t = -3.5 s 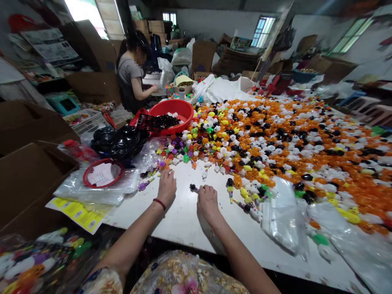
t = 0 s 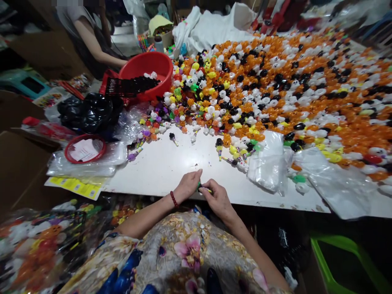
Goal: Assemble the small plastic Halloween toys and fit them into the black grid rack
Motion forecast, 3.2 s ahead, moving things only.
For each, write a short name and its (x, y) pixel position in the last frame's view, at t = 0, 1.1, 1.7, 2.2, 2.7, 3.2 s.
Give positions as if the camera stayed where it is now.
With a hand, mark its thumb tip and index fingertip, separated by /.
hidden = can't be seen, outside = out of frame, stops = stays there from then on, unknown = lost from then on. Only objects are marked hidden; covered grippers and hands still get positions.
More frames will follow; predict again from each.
green toy head: (200, 188) (226, 178) stops
black toy stem: (206, 190) (233, 176) stops
black round toy: hidden hidden (212, 162) (221, 163) (223, 164) (220, 171)
white ghost toy: hidden hidden hidden hidden (209, 126) (205, 171)
left hand: (202, 167)/(197, 183) (190, 149)/(190, 149) (204, 146)/(204, 144) (213, 114)/(215, 107) (214, 130)/(210, 125) (204, 166)/(206, 165)
right hand: (200, 187)/(201, 190) (193, 157)/(189, 145) (213, 167)/(209, 150) (219, 162)/(217, 153) (215, 163)/(214, 157) (213, 171)/(210, 164)

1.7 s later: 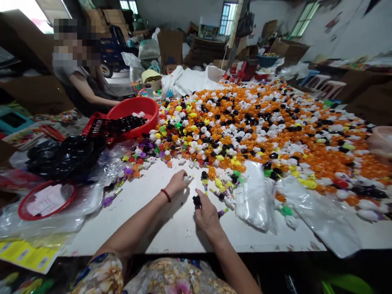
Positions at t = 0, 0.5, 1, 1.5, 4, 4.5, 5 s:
black round toy: (197, 201) (206, 200) (208, 202) (205, 213) hidden hidden (231, 286)
white ghost toy: hidden hidden (192, 162) (188, 215) hidden hidden (228, 293)
left hand: (189, 182)/(189, 179) (195, 149)/(197, 142) (196, 166)/(193, 161) (187, 210)/(190, 206) unknown
right hand: (199, 206)/(193, 187) (204, 199)/(202, 189) (199, 203)/(199, 193) (197, 213)/(194, 203) unknown

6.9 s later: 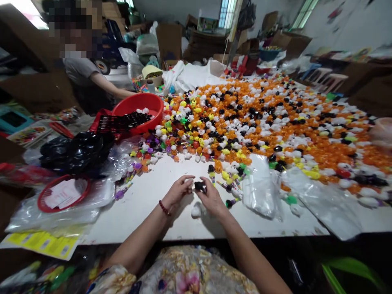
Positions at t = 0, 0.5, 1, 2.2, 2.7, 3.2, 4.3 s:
white toy head: (189, 185) (198, 200) (198, 208) (197, 204) stops
black toy stem: (199, 186) (205, 201) (202, 209) (204, 201) stops
orange pumpkin head: hidden hidden hidden hidden (165, 177) (168, 186) (186, 204)
left hand: (194, 180)/(195, 179) (201, 191)/(202, 198) (200, 193)/(195, 204) (187, 167)/(184, 165) (167, 168)/(164, 172) (163, 177)/(168, 182) (181, 194)/(182, 202)
right hand: (196, 189)/(196, 178) (209, 207)/(204, 195) (204, 210)/(200, 212) (195, 162)/(191, 152) (191, 165)/(189, 156) (195, 185)/(192, 174) (190, 210)/(191, 210)

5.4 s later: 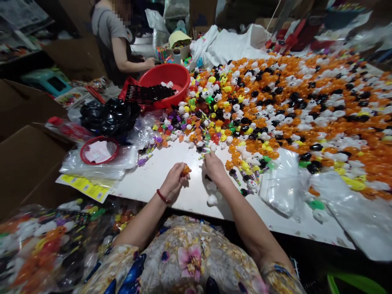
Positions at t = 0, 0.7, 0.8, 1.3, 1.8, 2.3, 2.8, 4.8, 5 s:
orange pumpkin head: (186, 171) (201, 179) (202, 181) hidden hidden hidden hidden hidden hidden
red round toy: hidden hidden hidden hidden hidden (222, 180) (247, 190) (242, 176) (243, 178)
left hand: (186, 161)/(185, 166) (202, 171)/(201, 178) (203, 173)/(200, 180) (198, 162)/(199, 163) (199, 147)/(200, 146) (211, 152)/(210, 153) (220, 152)/(222, 147) (227, 160)/(228, 162) (226, 143)/(225, 141)
right hand: (205, 161)/(202, 162) (209, 185)/(209, 183) (208, 185)/(208, 185) (236, 173)/(233, 168) (215, 166)/(211, 165) (217, 175)/(215, 167) (235, 179)/(229, 174) (235, 168)/(233, 160) unknown

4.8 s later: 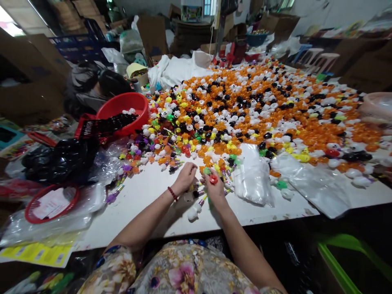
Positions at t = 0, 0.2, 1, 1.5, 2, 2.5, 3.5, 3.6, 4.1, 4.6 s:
red round toy: (213, 179) (213, 182) (214, 195) (209, 201) (230, 188) (204, 184) (211, 192) (209, 194) (213, 201) (204, 206)
red toy head: hidden hidden (190, 187) (196, 193) (229, 201) stops
green toy stem: (206, 171) (205, 174) (199, 188) (200, 196) hidden hidden hidden hidden hidden hidden
orange pumpkin head: hidden hidden hidden hidden hidden hidden (187, 180) (189, 185) (194, 191) (194, 197)
left hand: (197, 168)/(198, 170) (194, 152)/(192, 150) (194, 176)/(191, 184) (197, 180)/(192, 191) (196, 156)/(196, 157) (199, 169)/(198, 170) (187, 174)/(188, 175) (189, 177)/(189, 180) (195, 182)/(192, 189) (194, 184)/(193, 195)

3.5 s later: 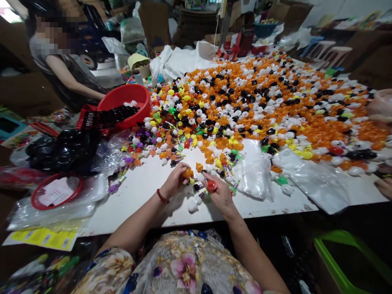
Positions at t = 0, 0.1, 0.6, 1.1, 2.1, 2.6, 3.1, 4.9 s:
red round toy: (211, 185) (210, 188) (213, 194) (205, 199) (203, 177) (216, 183) (214, 191) hidden
orange pumpkin head: (188, 173) (190, 178) (195, 184) (195, 190) hidden hidden hidden hidden
red toy head: hidden hidden hidden hidden hidden (187, 162) (194, 181) (221, 195)
left hand: (188, 167)/(189, 169) (191, 170)/(190, 174) (196, 175)/(193, 182) (195, 178)/(194, 188) (192, 145)/(194, 145) (189, 157)/(191, 157) (197, 170)/(194, 180) unknown
right hand: (203, 181)/(199, 173) (202, 183)/(199, 175) (204, 189)/(199, 183) (198, 192)/(191, 191) (209, 179)/(199, 164) (208, 178)/(204, 170) (205, 185)/(199, 178) unknown

